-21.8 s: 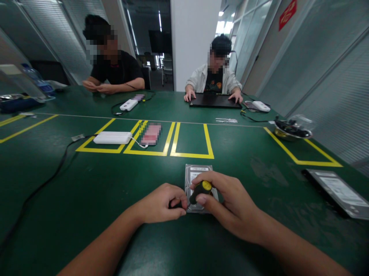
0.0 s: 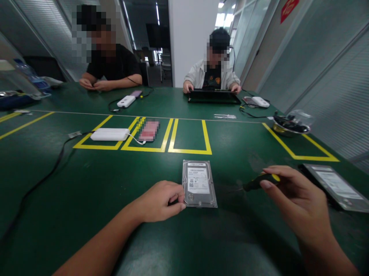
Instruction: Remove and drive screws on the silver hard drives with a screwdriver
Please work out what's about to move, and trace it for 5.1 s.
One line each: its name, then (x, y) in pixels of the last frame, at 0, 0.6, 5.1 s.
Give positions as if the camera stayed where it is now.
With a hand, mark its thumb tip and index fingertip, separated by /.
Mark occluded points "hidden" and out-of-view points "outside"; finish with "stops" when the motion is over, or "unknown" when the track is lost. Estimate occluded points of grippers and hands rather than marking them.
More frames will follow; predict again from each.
black and yellow screwdriver: (256, 184) (262, 169) (241, 171)
left hand: (182, 206)/(178, 206) (181, 211)/(177, 204) (209, 211)/(209, 185)
right hand: (262, 182)/(264, 172) (265, 170)/(275, 168) (309, 184)/(311, 187)

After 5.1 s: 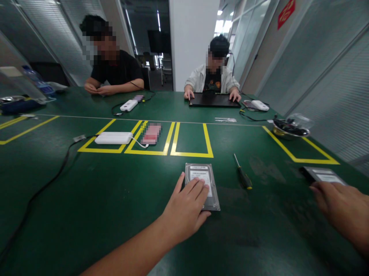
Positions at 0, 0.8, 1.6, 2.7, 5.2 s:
left hand: (212, 214)/(211, 188) (209, 215)/(210, 189) (206, 198)/(210, 196) (208, 195)/(208, 197) (209, 203)/(209, 206)
right hand: (310, 187)/(312, 190) (218, 185)/(216, 189) (211, 197)/(211, 202) (213, 193)/(208, 199) (247, 180)/(249, 197)

